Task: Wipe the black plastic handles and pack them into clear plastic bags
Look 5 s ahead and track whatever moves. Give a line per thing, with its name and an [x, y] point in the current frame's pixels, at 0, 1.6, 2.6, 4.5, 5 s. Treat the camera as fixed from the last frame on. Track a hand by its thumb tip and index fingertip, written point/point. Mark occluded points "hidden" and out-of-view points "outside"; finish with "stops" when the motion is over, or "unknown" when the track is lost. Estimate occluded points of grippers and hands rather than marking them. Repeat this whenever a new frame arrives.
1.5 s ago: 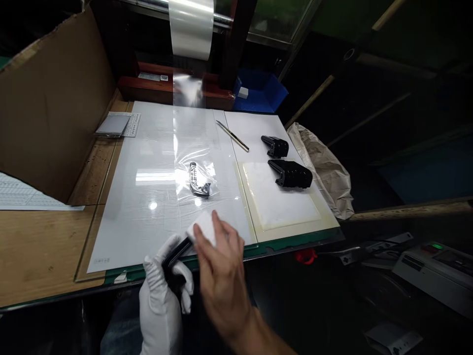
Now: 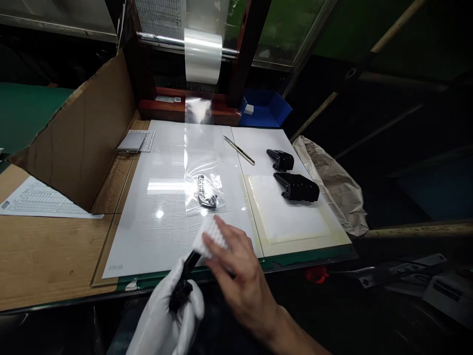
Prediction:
white wiping sponge: [211, 238] [187, 308] [188, 262] hidden hidden
black plastic handle: [183, 280] hidden [157, 302] [451, 247] [377, 238]
left hand: [180, 259]/[193, 276] [205, 290]/[197, 280] [172, 285]/[175, 269] outside unknown
right hand: [207, 265]/[195, 243] [211, 325]/[191, 296] [171, 296]/[155, 280] [309, 249]/[305, 246] unknown

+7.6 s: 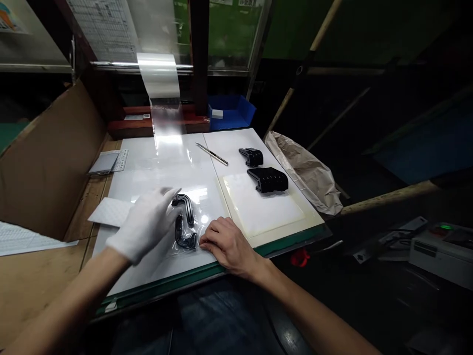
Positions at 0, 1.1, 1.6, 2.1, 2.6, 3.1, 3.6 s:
slim metal utility knife: [212, 154] [208, 147] [177, 153] [210, 151] [214, 162] stops
left hand: [180, 208]/[181, 197] [194, 210]/[188, 188] [170, 165]/[162, 140] [171, 171]/[163, 150] [175, 177]/[167, 155] [175, 206]/[184, 202] [172, 226]/[178, 226]
right hand: [201, 243]/[201, 246] [207, 152]/[211, 150] [182, 152]/[179, 154] [215, 151]/[208, 153] [184, 173]/[187, 175] [190, 209]/[185, 199] [198, 206]/[186, 202]

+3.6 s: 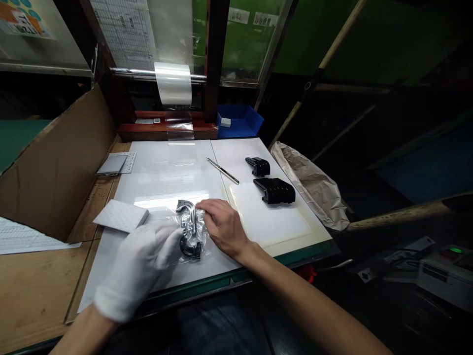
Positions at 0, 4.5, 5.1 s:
white wiping sponge: [121, 216] [121, 216] [114, 301]
black plastic handle: hidden [93, 317] [114, 340]
left hand: [181, 235]/[185, 235] [85, 324]/[106, 323] unknown
right hand: [206, 214]/[193, 209] [122, 272]/[130, 275] [124, 334]/[114, 294]

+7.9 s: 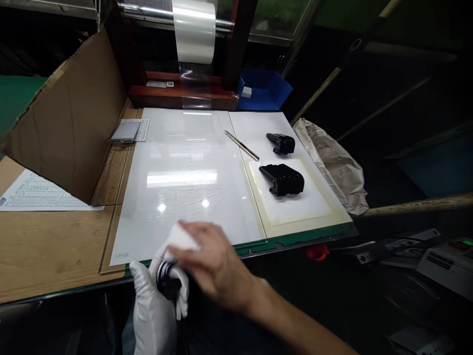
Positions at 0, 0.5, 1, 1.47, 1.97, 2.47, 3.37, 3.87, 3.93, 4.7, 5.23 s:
white wiping sponge: [181, 242] [203, 234] [213, 232] [212, 272] [216, 263] [201, 245] [207, 247] [210, 263] [196, 283] [177, 280] [180, 252]
black plastic handle: [167, 277] [178, 265] [187, 255] [182, 280] [187, 266] [185, 274] hidden hidden hidden [190, 244] [167, 285]
left hand: [133, 259]/[172, 246] [155, 252]/[180, 241] [179, 249]/[185, 240] [179, 267]/[177, 248] [175, 250]/[182, 246] [184, 248]/[195, 255] unknown
right hand: [177, 268]/[163, 257] [204, 256]/[184, 243] [217, 251]/[196, 235] [210, 266]/[192, 252] [207, 259]/[194, 241] [211, 251]/[192, 234] [210, 257]/[195, 239] [224, 282]/[204, 245] [211, 301]/[193, 266] [190, 279]/[173, 269] [182, 253]/[167, 234]

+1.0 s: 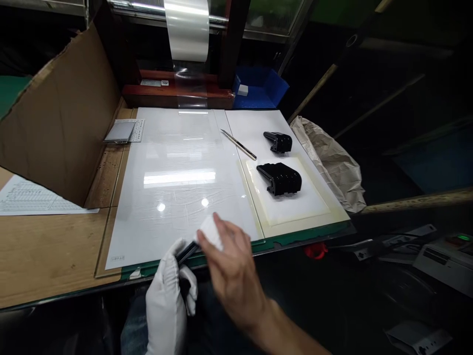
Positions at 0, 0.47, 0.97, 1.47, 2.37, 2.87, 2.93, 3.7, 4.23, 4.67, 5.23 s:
white wiping sponge: [211, 233] [209, 274] [214, 264] [199, 246] [203, 248] [204, 266] [191, 287] [174, 282] [177, 254] [157, 190] [158, 175]
black plastic handle: [185, 256] [179, 282] [184, 268] [183, 275] hidden hidden hidden [188, 245] [165, 287] [146, 283] [164, 247]
left hand: [176, 251]/[183, 240] [175, 269]/[174, 249] [171, 252]/[180, 247] [182, 249]/[193, 256] unknown
right hand: [214, 252]/[193, 236] [206, 268]/[189, 253] [203, 262]/[191, 242] [208, 252]/[189, 236] [208, 258]/[192, 240] [220, 285]/[200, 247] [206, 305]/[188, 269] [187, 281]/[170, 271] [178, 255]/[163, 236] [144, 206]/[146, 187] [282, 288]/[277, 279]

